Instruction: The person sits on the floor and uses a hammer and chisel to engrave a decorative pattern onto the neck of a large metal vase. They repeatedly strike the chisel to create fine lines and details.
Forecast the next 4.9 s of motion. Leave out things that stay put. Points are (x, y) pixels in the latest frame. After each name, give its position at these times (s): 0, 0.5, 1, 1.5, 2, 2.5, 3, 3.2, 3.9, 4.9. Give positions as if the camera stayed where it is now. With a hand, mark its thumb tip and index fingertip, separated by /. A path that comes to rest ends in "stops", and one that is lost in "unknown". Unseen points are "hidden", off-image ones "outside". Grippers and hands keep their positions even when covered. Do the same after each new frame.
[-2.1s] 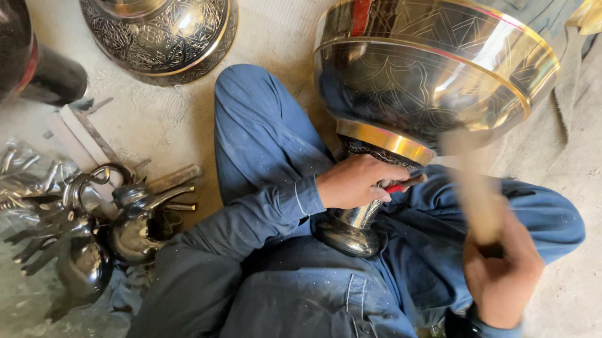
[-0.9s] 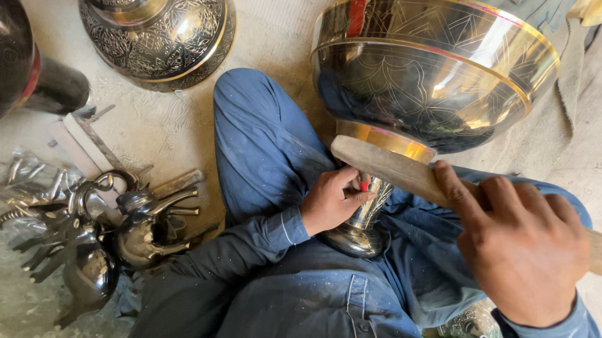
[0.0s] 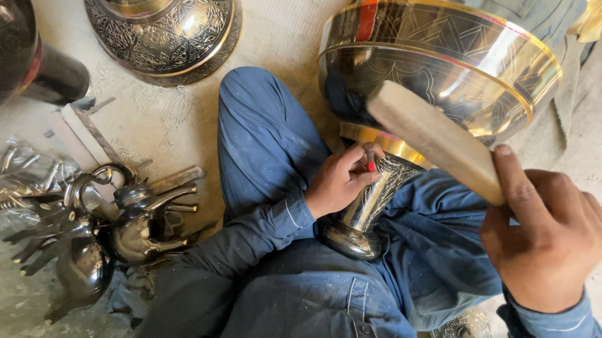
wooden mallet stick: (466, 164) (431, 171) (450, 168) (477, 171) (481, 160) (464, 155) (434, 176) (435, 193) (477, 162) (455, 210)
small chisel with red band: (371, 163) (375, 162) (380, 160) (385, 159) (394, 162) (373, 162) (373, 165) (373, 166) (373, 171) (371, 181)
left hand: (378, 179)/(377, 161) (372, 176)/(369, 166) (378, 173)/(371, 162) (389, 174)/(383, 162) (397, 180)/(392, 169) (382, 179)/(377, 165) (376, 182)/(370, 171) (374, 189)/(368, 176) (383, 184)/(380, 167) (370, 197)/(365, 185)
right hand: (505, 206)/(497, 158) (471, 186)/(431, 144) (464, 173)/(433, 126) (536, 206)/(506, 161) (524, 203)/(510, 157) (512, 189)/(492, 144) (480, 197)/(448, 152) (468, 200)/(427, 167) (528, 194)/(486, 145) (496, 219)/(453, 182)

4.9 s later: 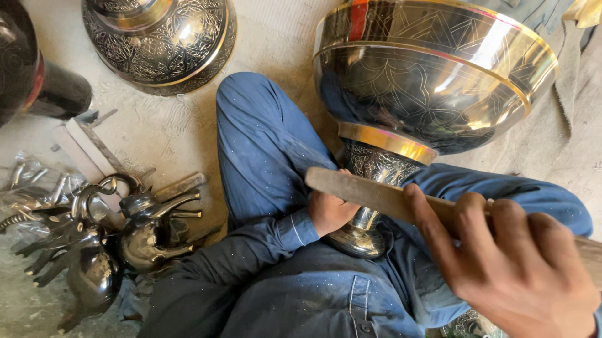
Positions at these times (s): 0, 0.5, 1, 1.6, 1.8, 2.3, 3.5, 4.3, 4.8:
wooden mallet stick: (428, 208) (453, 198) (487, 181) (469, 192) (467, 179) (451, 185) (454, 189) (433, 210) (452, 215)
small chisel with red band: (359, 181) (358, 186) (393, 176) (378, 175) (368, 173) (368, 177) (361, 183) hidden hidden
left hand: (361, 196)/(355, 185) (378, 187)/(373, 176) (394, 191)/(391, 175) (385, 189)/(382, 174) (376, 185)/(374, 171) (377, 189)/(369, 179) (374, 191)/(364, 179) (367, 196)/(365, 185) (371, 198)/(372, 187)
right hand: (467, 216)/(424, 181) (506, 219)/(478, 180) (522, 235)/(512, 188) (514, 223)/(497, 181) (511, 206)/(496, 166) (499, 213)/(469, 164) (504, 214)/(474, 172) (492, 230)/(458, 189) (497, 232)/(467, 194)

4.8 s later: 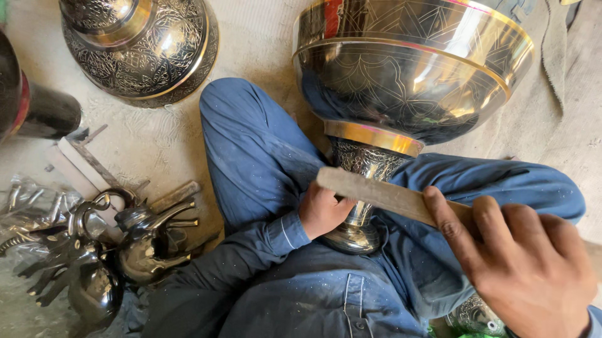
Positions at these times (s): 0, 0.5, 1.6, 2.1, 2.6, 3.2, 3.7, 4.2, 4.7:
wooden mallet stick: (428, 208) (455, 198) (447, 184) (439, 188) (429, 193) (423, 222) (455, 175) (439, 194) (431, 208)
small chisel with red band: hidden (378, 182) (364, 176) (361, 180) (355, 184) (358, 182) (361, 180) (359, 185) (366, 187)
left hand: (356, 196)/(356, 184) (381, 194)/(380, 178) (370, 189)/(369, 169) (370, 191)/(362, 178) (365, 193)/(353, 183) (364, 206)/(363, 194) (366, 192)/(366, 173) (366, 193)/(359, 182) (360, 201)/(357, 186)
right hand: (473, 222)/(439, 186) (509, 234)/(490, 194) (479, 212)/(466, 171) (484, 211)/(460, 167) (479, 218)/(447, 175) (467, 233)/(441, 193) (497, 205)/(485, 167) (483, 215)/(455, 171) (469, 230)/(446, 190)

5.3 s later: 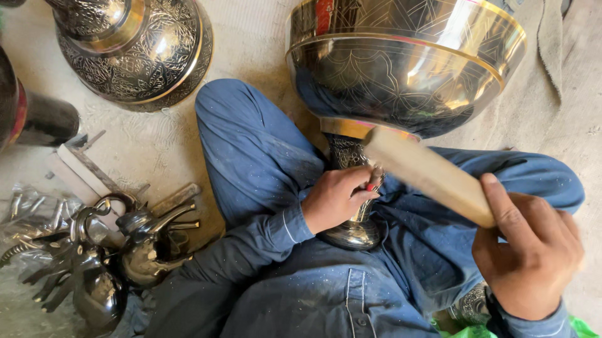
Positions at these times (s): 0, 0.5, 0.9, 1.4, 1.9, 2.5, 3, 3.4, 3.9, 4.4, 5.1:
wooden mallet stick: (456, 191) (458, 205) (450, 196) (443, 190) (440, 192) (430, 209) (443, 192) (457, 181) (440, 197) (433, 211) (454, 194)
small chisel with red band: (373, 183) (393, 186) (386, 183) (371, 183) (358, 184) (354, 186) (351, 188) (361, 184) (353, 189) (362, 188) (375, 187)
left hand: (377, 197)/(369, 187) (385, 202)/(384, 187) (381, 200)/(379, 186) (373, 195)/(372, 179) (367, 195)/(356, 185) (360, 203)/(356, 193) (361, 198)/(352, 185) (367, 195)/(361, 182) (363, 195)/(351, 185) (360, 205)/(354, 194) (376, 202)/(371, 189)
right hand: (496, 225)/(479, 185) (477, 230)/(483, 194) (475, 227)/(475, 188) (476, 213)/(470, 174) (489, 220)/(463, 179) (473, 234)/(453, 188) (488, 208)/(464, 173) (496, 211)/(481, 173) (490, 216)/(463, 175) (480, 225)/(453, 192) (491, 227)/(485, 188)

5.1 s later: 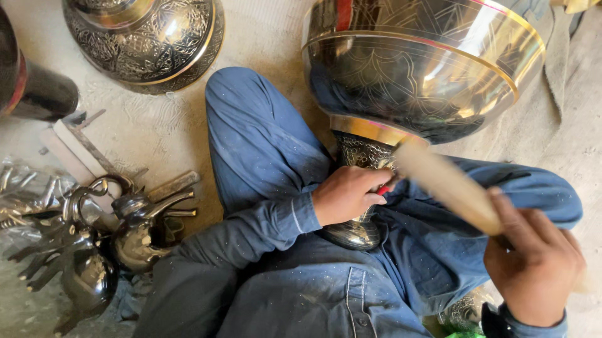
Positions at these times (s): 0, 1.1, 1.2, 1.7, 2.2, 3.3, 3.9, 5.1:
wooden mallet stick: (466, 199) (456, 200) (446, 194) (453, 145) (454, 140) (447, 154) (484, 182) (512, 194)
small chisel with red band: (387, 186) (389, 190) (385, 185) (295, 9) outside (368, 38) (398, 160) (402, 169)
large partly engraved metal vase: (408, 87) (408, 87) (408, 87) (414, 80) (415, 70) (411, 77) (405, 88) (405, 88)
left hand: (386, 201)/(382, 188) (383, 208)/(387, 190) (385, 196)/(386, 182) (307, 22)/(309, 25) outside (354, 39)/(357, 24) (391, 178)/(410, 145) (389, 184)/(409, 160)
right hand: (498, 234)/(498, 195) (472, 234)/(476, 195) (467, 228)/(474, 188) (403, 173)/(424, 154) (396, 157)/(427, 137) (410, 169)/(423, 151) (445, 211)/(474, 190) (479, 232)/(493, 208)

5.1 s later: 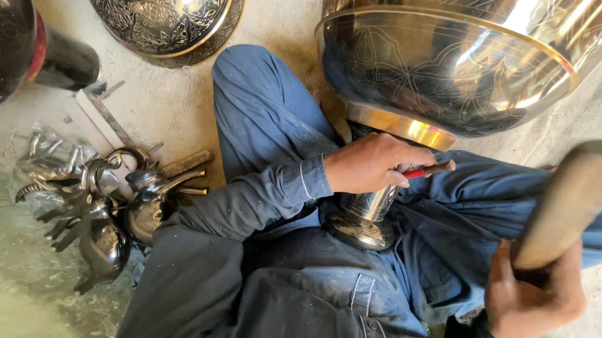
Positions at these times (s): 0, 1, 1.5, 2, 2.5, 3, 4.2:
wooden mallet stick: (557, 216) (508, 224) (482, 220) (463, 215) (460, 210) (478, 187) (479, 182)
small chisel with red band: (423, 172) (417, 176) (405, 184) (394, 186) (387, 186) (399, 158) (398, 165)
left hand: (406, 188)/(433, 163) (401, 194)/(427, 167) (391, 200)/(409, 183) (382, 202)/(409, 182) (376, 201)/(394, 184) (400, 173)/(403, 142) (402, 178)/(398, 163)
right hand: (507, 254)/(530, 230) (499, 258)/(522, 230) (493, 257)/(516, 224) (487, 255)/(501, 221) (483, 249)/(497, 209) (485, 219)/(516, 184) (546, 226)/(526, 186)

